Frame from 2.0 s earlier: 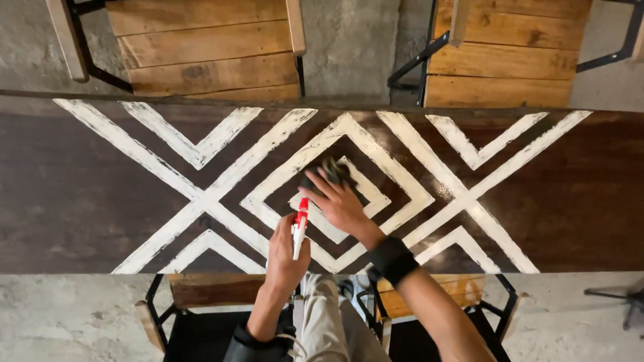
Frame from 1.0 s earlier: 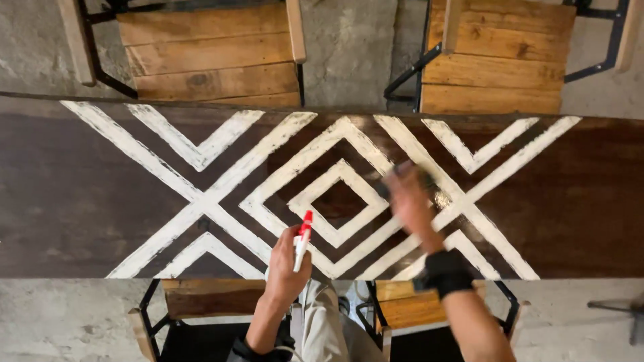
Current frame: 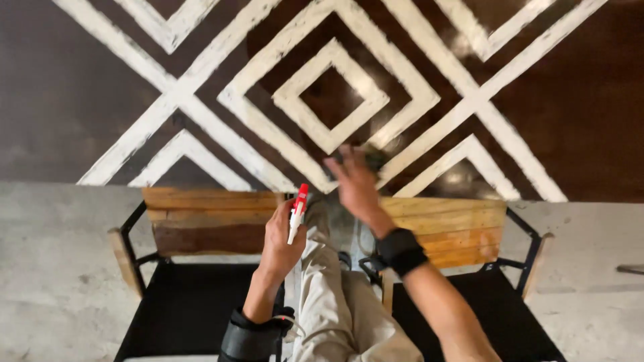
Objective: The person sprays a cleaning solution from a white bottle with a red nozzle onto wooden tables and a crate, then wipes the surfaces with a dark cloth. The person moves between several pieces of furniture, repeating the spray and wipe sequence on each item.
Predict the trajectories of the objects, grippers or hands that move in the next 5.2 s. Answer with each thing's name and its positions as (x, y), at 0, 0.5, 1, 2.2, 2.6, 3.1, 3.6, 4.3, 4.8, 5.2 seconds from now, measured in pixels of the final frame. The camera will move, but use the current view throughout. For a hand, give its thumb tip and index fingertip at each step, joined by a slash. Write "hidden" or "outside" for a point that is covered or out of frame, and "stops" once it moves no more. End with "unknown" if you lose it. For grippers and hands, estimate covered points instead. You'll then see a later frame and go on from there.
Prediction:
white spray bottle with red nozzle: (297, 216) (299, 237) (245, 192) (172, 115) (157, 121) (148, 133) (184, 182) (218, 230) (148, 284) (101, 258)
dark cloth: (358, 163) (441, 184) (270, 139) outside (276, 123) (175, 20) (289, 63) (324, 172) (172, 155) (162, 160)
left hand: (299, 225)/(296, 201) (298, 246)/(298, 227) (251, 194)/(242, 174) (177, 119)/(164, 98) (164, 128)/(147, 103) (159, 139)/(136, 112) (190, 186)/(173, 166) (221, 236)/(213, 222) (152, 290)/(139, 272) (105, 264)/(93, 247)
right hand: (345, 176)/(329, 159) (416, 192)/(421, 169) (272, 158)/(248, 143) (273, 2)/outside (284, 138)/(252, 140) (180, 54)/(148, 44) (293, 82)/(263, 74) (327, 183)/(298, 172) (177, 167)/(133, 158) (147, 197)/(127, 167)

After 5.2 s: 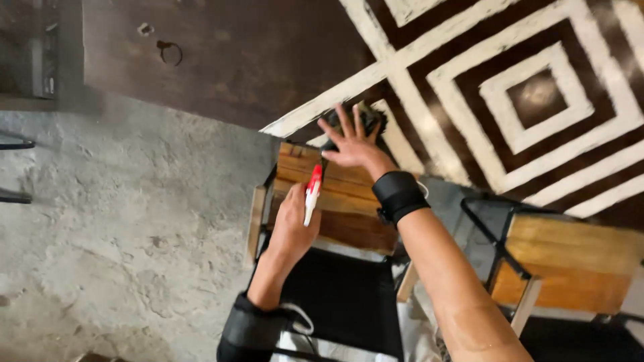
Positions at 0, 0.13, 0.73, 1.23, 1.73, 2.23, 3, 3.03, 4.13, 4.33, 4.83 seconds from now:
white spray bottle with red nozzle: (312, 198) (298, 194) (252, 147) (266, 119) (241, 82) (290, 16) outside outside outside outside (167, 111)
dark cloth: (354, 124) (355, 128) (352, 127) (354, 123) (356, 121) (362, 127) outside outside outside outside (312, 124)
left hand: (312, 206)/(310, 185) (297, 204)/(296, 183) (254, 165)/(254, 128) (263, 128)/(266, 112) (236, 90)/(245, 73) (281, 24)/(297, 7) outside outside outside outside (162, 116)/(166, 101)
right hand: (325, 157)/(316, 124) (317, 150)/(320, 116) (315, 141)/(325, 108) (315, 141)/(323, 107) (315, 125)/(335, 98) (324, 118)/(358, 99) outside outside outside (96, 8)/outside (292, 128)/(315, 113)

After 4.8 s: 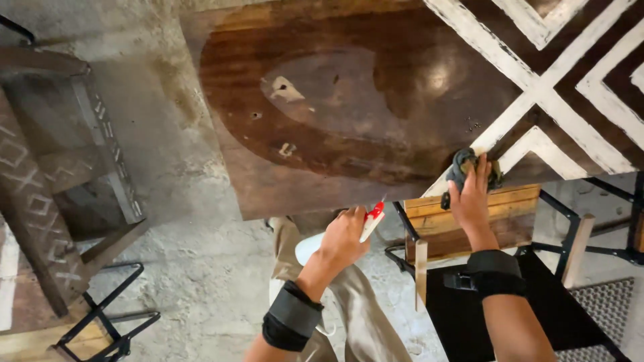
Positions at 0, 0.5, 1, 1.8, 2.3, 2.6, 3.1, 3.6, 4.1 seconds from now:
white spray bottle with red nozzle: (368, 225) (262, 248) (235, 257) (177, 167) (175, 174) (217, 167) (199, 87) (180, 112) (284, 123)
dark cloth: (473, 172) (414, 169) (267, 203) (217, 72) (229, 124) (340, 154) (286, 90) (223, 25) (389, 128)
left hand: (365, 231)/(363, 216) (263, 255)/(259, 249) (241, 265)/(233, 251) (179, 173)/(174, 155) (176, 180)/(173, 160) (215, 175)/(213, 158) (205, 94)/(197, 86) (184, 118)/(175, 104) (286, 131)/(278, 122)
right hand: (451, 182)/(469, 160) (386, 181)/(404, 157) (274, 227)/(250, 221) (199, 93)/(185, 63) (214, 153)/(205, 127) (325, 161)/(331, 131) (280, 104)/(266, 77) (208, 45)/(189, 20) (387, 148)/(378, 123)

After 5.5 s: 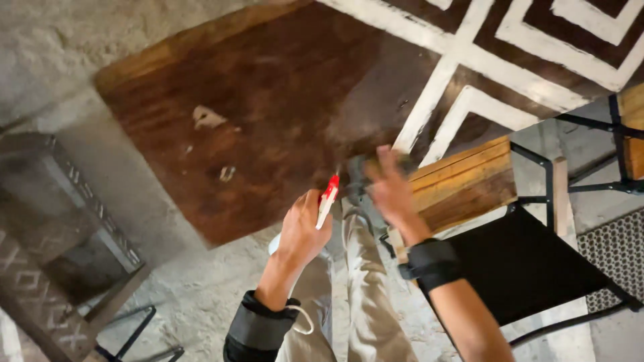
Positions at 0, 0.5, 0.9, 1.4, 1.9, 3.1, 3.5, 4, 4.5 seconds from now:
white spray bottle with red nozzle: (326, 205) (364, 108) (369, 88) (357, 64) (339, 112) (461, 9) outside (303, 35) (151, 102)
dark cloth: (378, 174) (349, 102) (460, 48) (380, 117) (367, 96) (554, 26) (382, 68) outside (246, 82)
left hand: (323, 211)/(321, 201) (364, 113)/(363, 99) (368, 92)/(365, 84) (358, 69)/(357, 56) (341, 118)/(343, 107) (460, 18)/outside outside (308, 45)/(305, 30) (160, 105)/(150, 90)
right hand: (371, 186)/(367, 162) (332, 127)/(328, 104) (446, 67)/(441, 37) (382, 128)/(362, 117) (356, 108)/(347, 89) (531, 27)/outside (377, 81)/(363, 63) outside (250, 96)/(227, 82)

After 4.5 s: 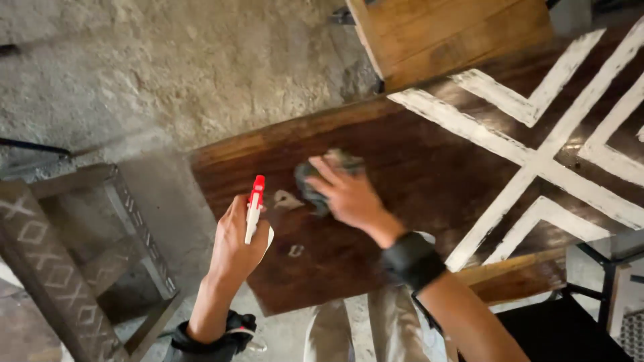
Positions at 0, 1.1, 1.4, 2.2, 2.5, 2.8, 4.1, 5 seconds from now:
white spray bottle with red nozzle: (254, 213) outside outside outside outside outside outside outside
dark cloth: (328, 179) (407, 284) (500, 312) outside outside outside outside outside
left hand: (260, 216)/(255, 202) outside outside outside outside outside outside outside
right hand: (329, 192)/(311, 179) (415, 297)/(395, 284) (506, 319)/(509, 294) outside outside outside outside outside

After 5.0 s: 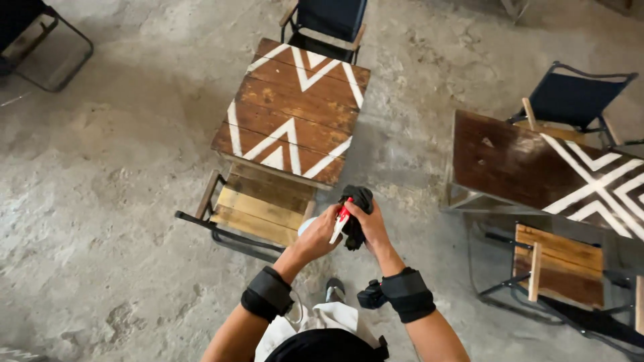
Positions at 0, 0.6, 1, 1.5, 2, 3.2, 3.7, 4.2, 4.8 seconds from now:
white spray bottle with red nozzle: (339, 224) (252, 203) (221, 181) (147, 162) (123, 112) (284, 141) (292, 138) (291, 143) (279, 134)
dark cloth: (355, 213) (283, 212) (247, 223) (161, 200) (164, 148) (297, 172) (333, 169) (319, 180) (268, 159)
left hand: (342, 234)/(342, 205) (252, 215)/(261, 193) (221, 186)/(228, 170) (143, 170)/(151, 157) (117, 121)/(130, 111) (280, 140)/(286, 139) (289, 137)/(299, 137) (287, 142)/(297, 142) (278, 134)/(288, 134)
right hand: (350, 204)/(353, 193) (280, 198)/(287, 196) (244, 205)/(258, 204) (156, 196)/(179, 190) (152, 148)/(176, 147) (290, 169)/(301, 173) (326, 162)/(335, 160) (308, 174)/(317, 173) (251, 150)/(262, 146)

